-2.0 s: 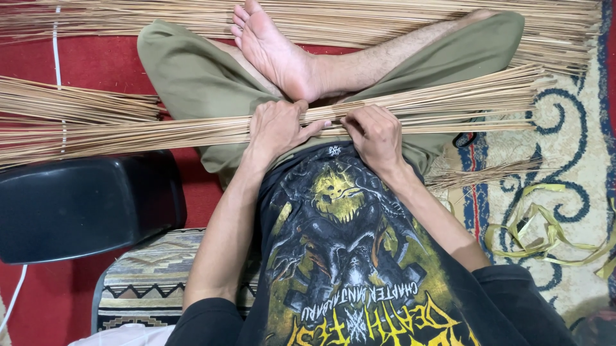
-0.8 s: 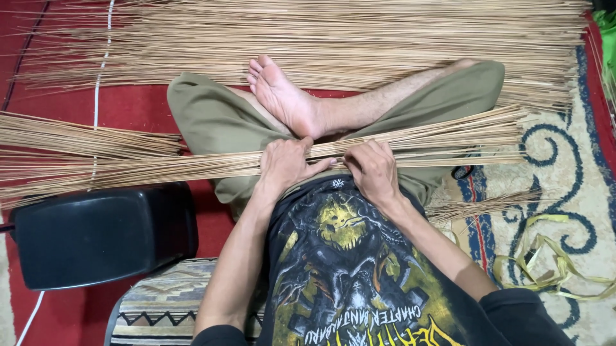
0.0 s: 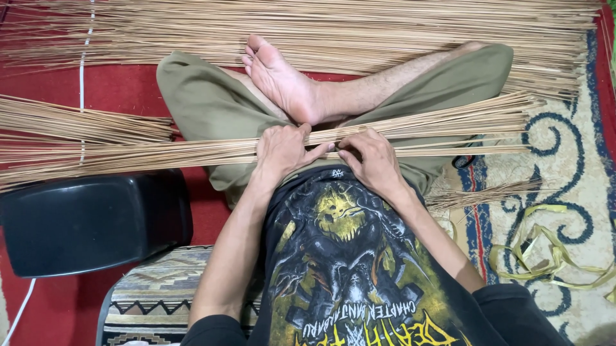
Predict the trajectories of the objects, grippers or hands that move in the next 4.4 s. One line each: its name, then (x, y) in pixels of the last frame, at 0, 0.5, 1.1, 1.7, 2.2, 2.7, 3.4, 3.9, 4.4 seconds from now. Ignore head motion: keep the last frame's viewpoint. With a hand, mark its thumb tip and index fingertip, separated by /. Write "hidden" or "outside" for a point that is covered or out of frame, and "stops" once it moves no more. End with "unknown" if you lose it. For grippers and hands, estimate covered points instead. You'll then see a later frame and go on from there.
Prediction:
right hand: (342, 153)/(341, 148) (341, 151)/(340, 148) (343, 146)/(344, 145) (343, 153)/(344, 147) (346, 147)/(344, 144) (348, 141)/(350, 142) (344, 145)/(344, 141) (347, 142)/(346, 143) (350, 139)/(352, 140)

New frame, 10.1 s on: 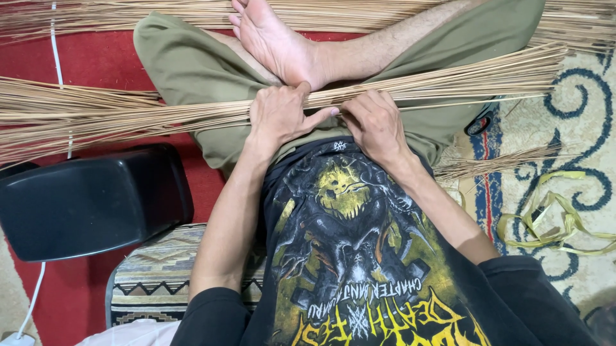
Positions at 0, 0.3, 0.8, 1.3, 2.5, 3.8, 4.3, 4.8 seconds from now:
bundle of thin tan reeds: (277, 108) (278, 108) (276, 108) (279, 118) (286, 158) (286, 158) (288, 160) (286, 151)
single thin tan reed: hidden hidden hidden hidden hidden (353, 117) (337, 142) hidden
left hand: (334, 112)/(303, 103) (332, 119)/(302, 103) (329, 110)/(300, 104) (341, 124)/(308, 110) (309, 35)/(306, 32) (250, 121)/(247, 117) (288, 154)/(279, 142) (305, 66)/(301, 65)
right hand: (341, 115)/(342, 111) (343, 114)/(345, 111) (354, 113)/(355, 83) (355, 131)/(352, 103) (373, 51)/(373, 50) (402, 121)/(401, 120) (353, 153)/(354, 152) (364, 82)/(363, 77)

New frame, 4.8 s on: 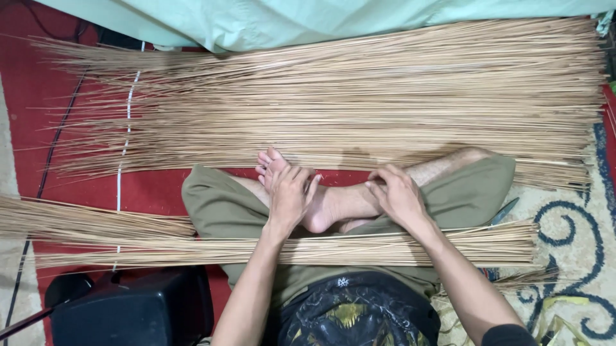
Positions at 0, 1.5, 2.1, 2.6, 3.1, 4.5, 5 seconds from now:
single thin tan reed: hidden (332, 138) (308, 222) (305, 240) (307, 228) (307, 228) hidden
left hand: (316, 175)/(313, 173) (317, 151)/(323, 145) (283, 224)/(287, 219) (275, 249)/(275, 248) (315, 174)/(313, 171) (309, 144)/(309, 141) (295, 175)/(292, 171)
right hand: (369, 184)/(368, 179) (388, 141)/(389, 138) (401, 225)/(400, 222) (380, 250)/(377, 242) (377, 172)/(375, 165) (374, 141)/(376, 138) (400, 168)/(399, 164)

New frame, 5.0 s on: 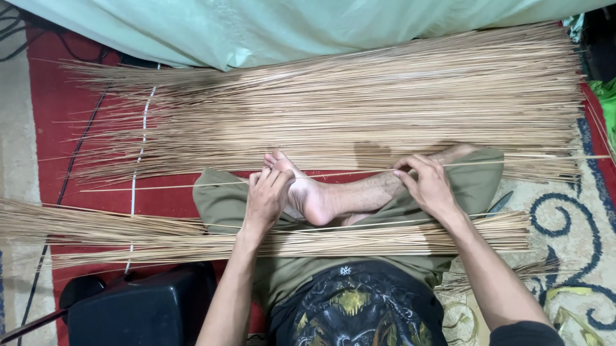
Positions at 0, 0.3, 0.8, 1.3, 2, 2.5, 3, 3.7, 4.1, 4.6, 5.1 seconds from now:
single thin tan reed: (342, 173) (333, 224) (325, 239) (327, 237) (327, 237) hidden hidden hidden hidden hidden hidden
single thin tan reed: hidden hidden hidden hidden hidden hidden (340, 143) (327, 238) (324, 236) hidden hidden
left hand: (295, 181)/(293, 177) (272, 232)/(272, 227) (281, 251)/(275, 248) (300, 222)/(292, 221) (314, 162)/(311, 163) (319, 162)/(318, 159) (309, 150)/(314, 145) (294, 243)/(292, 239) (294, 240)/(290, 237) (311, 173)/(308, 172) (314, 167)/(313, 162)
right hand: (395, 173)/(394, 169) (382, 227)/(380, 225) (342, 249)/(343, 246) (355, 210)/(353, 202) (368, 167)/(368, 163) (364, 160)/(366, 159) (377, 145)/(378, 143) (384, 242)/(384, 239) (383, 239)/(381, 236) (359, 171)/(358, 166) (362, 167)/(363, 165)

